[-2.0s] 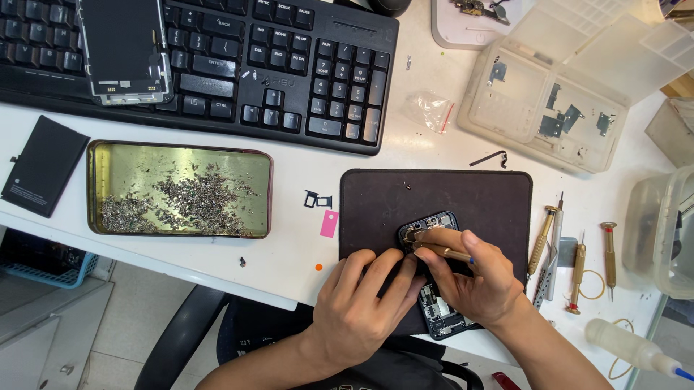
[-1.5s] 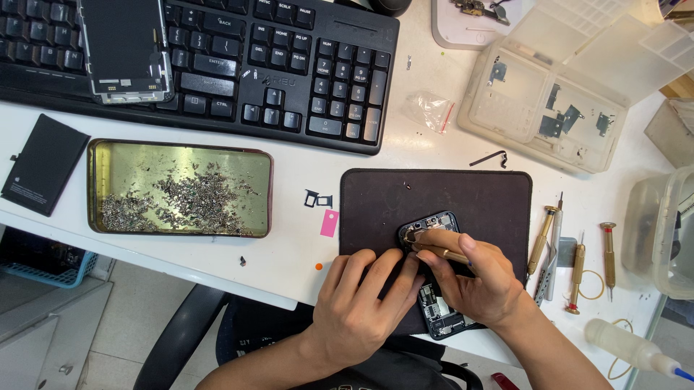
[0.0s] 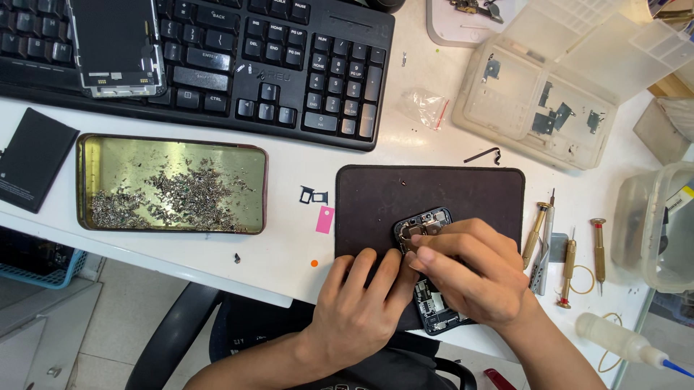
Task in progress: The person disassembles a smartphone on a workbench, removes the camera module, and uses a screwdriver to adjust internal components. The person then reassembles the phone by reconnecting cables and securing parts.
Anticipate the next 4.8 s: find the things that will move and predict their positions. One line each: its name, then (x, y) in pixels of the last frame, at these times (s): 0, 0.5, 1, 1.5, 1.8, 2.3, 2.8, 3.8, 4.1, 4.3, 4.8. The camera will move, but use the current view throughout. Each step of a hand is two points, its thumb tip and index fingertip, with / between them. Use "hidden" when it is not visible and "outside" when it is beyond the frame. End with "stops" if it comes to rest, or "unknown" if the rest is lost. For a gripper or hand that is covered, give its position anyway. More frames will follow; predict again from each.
opened smartphone body: (434, 272) (431, 273) (433, 272) (433, 276) (436, 278) (433, 277) (430, 277) (405, 276) (412, 277) stops
brass screwdriver with blue cap: hidden hidden (501, 279) hidden hidden hidden hidden (522, 264) stops
brass screwdriver with black cap: (531, 241) (531, 241) (531, 241) (531, 241) (531, 241) (531, 241) (531, 241) (531, 241) (531, 241) (537, 225) (685, 163)
left hand: (405, 282)/(407, 259) (411, 281)/(408, 259) (413, 279)/(407, 256) (415, 283)/(403, 270) (412, 282)/(400, 268) (409, 282)/(400, 269) (410, 281)/(399, 267) (425, 265)/(425, 251) (430, 266)/(432, 254) (436, 260)/(437, 252) (431, 254)/(430, 248)
right hand: (408, 256)/(418, 239) (412, 258)/(415, 238) (469, 263)/(456, 253) (417, 271)/(405, 251) (420, 272)/(408, 248) (415, 275)/(408, 247) (419, 277)/(404, 250) (533, 249)/(550, 235) (532, 237)/(549, 232) (537, 225)/(545, 230) (686, 157)/outside

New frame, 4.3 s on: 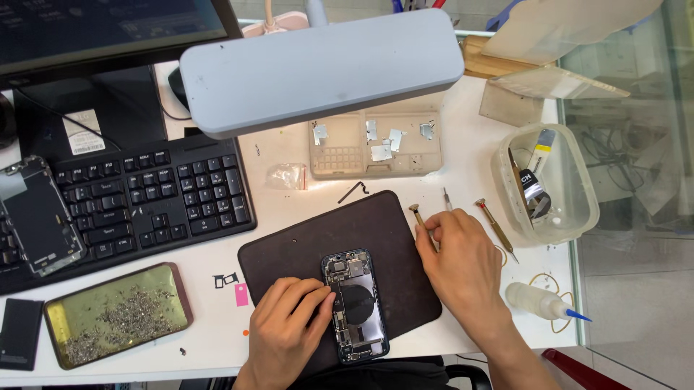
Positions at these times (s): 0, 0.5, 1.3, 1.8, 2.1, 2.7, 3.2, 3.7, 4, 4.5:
brass screwdriver with black cap: (424, 231) (483, 150) (341, 250) (311, 268) (319, 261) (320, 262) (318, 263) (318, 265) (318, 265) (347, 263)
left hand: (332, 296)/(325, 290) (326, 293)/(320, 289) (275, 320)/(267, 321) (264, 300)/(251, 285) (281, 296)/(265, 282) (277, 296)/(267, 292) (280, 294)/(272, 292) (279, 294)/(271, 292) (284, 294)/(271, 286) (306, 319)/(318, 290)
right hand: (421, 232)/(431, 232) (479, 146)/(504, 129) (338, 256)/(348, 231) (310, 275)/(317, 259) (323, 265)/(325, 235) (322, 265)/(324, 240) (320, 267)/(321, 242) (320, 266)/(321, 243) (320, 269)/(323, 242) (342, 266)/(345, 243)

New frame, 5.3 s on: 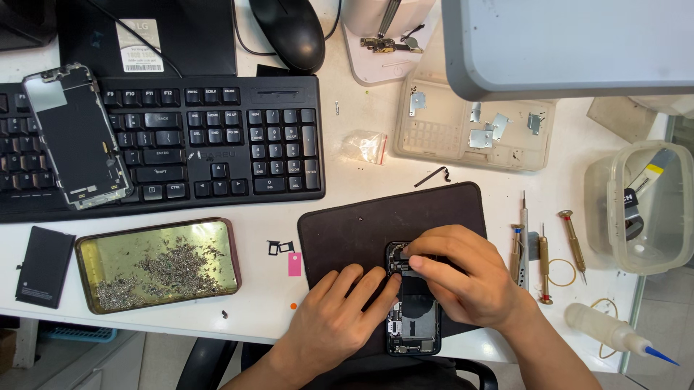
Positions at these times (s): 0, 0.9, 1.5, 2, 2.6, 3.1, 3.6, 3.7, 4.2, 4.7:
opened smartphone body: (413, 298) (411, 295) (409, 293) (406, 289) (406, 281) (400, 278) stops
brass screwdriver with black cap: (434, 258) hidden hidden hidden (457, 273) (447, 318) (434, 321) (435, 320) (484, 312) (537, 304)
left hand: (386, 299)/(394, 277) (384, 295)/(396, 274) (388, 297)/(394, 272) (389, 298)/(392, 274) (401, 326)/(419, 304) (399, 329)/(418, 300) (402, 325)/(420, 301) (399, 323)/(421, 301) (415, 331)/(419, 307) (406, 320)/(407, 293)
right hand: (421, 268)/(415, 256) (404, 266)/(403, 249) (412, 269)/(401, 259) (405, 263)/(403, 252) (444, 268)/(484, 268) (446, 322)/(451, 284) (432, 317)/(429, 285) (433, 317)/(430, 285) (436, 322)/(442, 305) (525, 285)/(539, 275)

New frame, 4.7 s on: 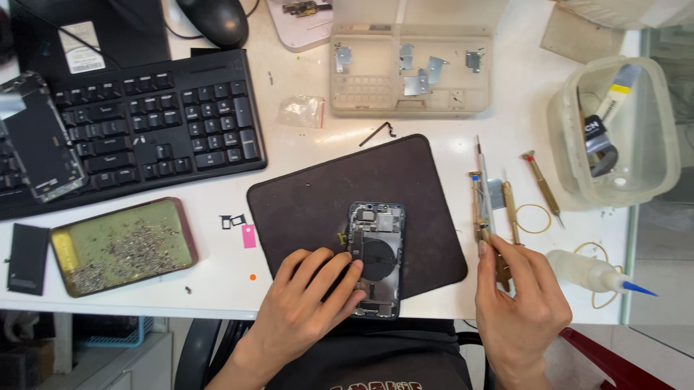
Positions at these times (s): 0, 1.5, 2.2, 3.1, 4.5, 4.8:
opened smartphone body: (375, 260) (366, 268) (363, 270) (365, 272) stops
brass screwdriver with black cap: (500, 265) (509, 248) stops
curved metal tweezers: (486, 222) (498, 217) (391, 295) (386, 289) (387, 288) (397, 295)
left hand: (361, 292)/(356, 264) (351, 296)/(350, 271) (352, 301)/(348, 273) (353, 304)/(347, 276) (344, 309)/(355, 280) (344, 308)/(369, 283)
right hand: (488, 248)/(498, 234) (478, 224)/(496, 228) (419, 321)/(394, 292) (400, 307)/(387, 290) (399, 305)/(389, 287) (424, 321)/(405, 295)

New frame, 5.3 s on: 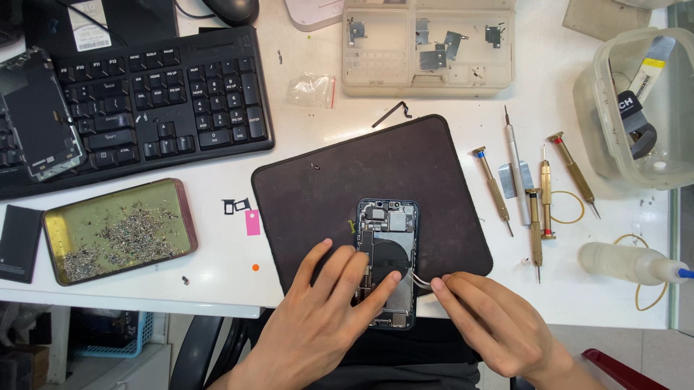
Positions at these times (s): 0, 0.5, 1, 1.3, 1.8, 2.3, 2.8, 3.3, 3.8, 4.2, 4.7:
curved metal tweezers: (426, 284) (427, 283) (429, 321) (421, 315) (416, 314) (419, 317) (423, 322) (426, 323) (462, 304) (441, 309) (463, 308)
left hand: (365, 310)/(392, 278) (389, 329)/(389, 281) (394, 338)/(388, 290) (393, 338)/(391, 286) (392, 333)/(392, 289) (390, 327)/(392, 286) (391, 327)/(395, 285) (400, 341)/(395, 287) (370, 343)/(354, 274) (371, 301)/(353, 271) (368, 297)/(355, 247)
right hand: (450, 297)/(439, 280) (454, 298)/(443, 277) (420, 306)/(400, 265) (411, 292)/(388, 256) (415, 299)/(385, 250) (412, 293)/(387, 251) (416, 300)/(401, 253) (425, 294)/(408, 258) (435, 274)/(437, 252) (412, 286)/(419, 265) (427, 284)/(425, 247)

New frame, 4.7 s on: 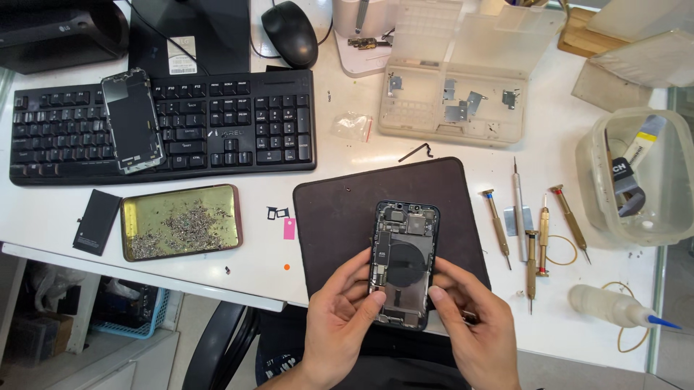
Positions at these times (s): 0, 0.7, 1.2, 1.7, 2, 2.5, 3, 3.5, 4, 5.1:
opened smartphone body: (403, 264) (401, 272) (384, 262) (388, 254) (386, 240) (404, 246) (402, 245) (387, 249) (405, 227) (409, 228)
curved metal tweezers: (464, 317) (462, 339) (425, 357) (430, 335) (483, 315) (474, 300) (453, 305) (441, 313) (470, 258) (519, 124)
left hand: (381, 294)/(374, 250) (382, 289)/(382, 263) (375, 282)/(372, 262) (378, 283)/(374, 263) (372, 262)/(371, 244) (381, 277)/(378, 234) (389, 284)/(373, 241) (367, 288)/(354, 245) (383, 252)/(369, 213) (374, 250)/(373, 224)
right hand: (434, 292)/(435, 259) (432, 301)/(439, 266) (393, 308)/(398, 288) (399, 308)/(395, 282) (451, 280)/(461, 252) (436, 275)/(435, 254) (430, 275)/(436, 256) (420, 279)/(425, 258) (451, 242)/(457, 219) (511, 121)/(511, 111)

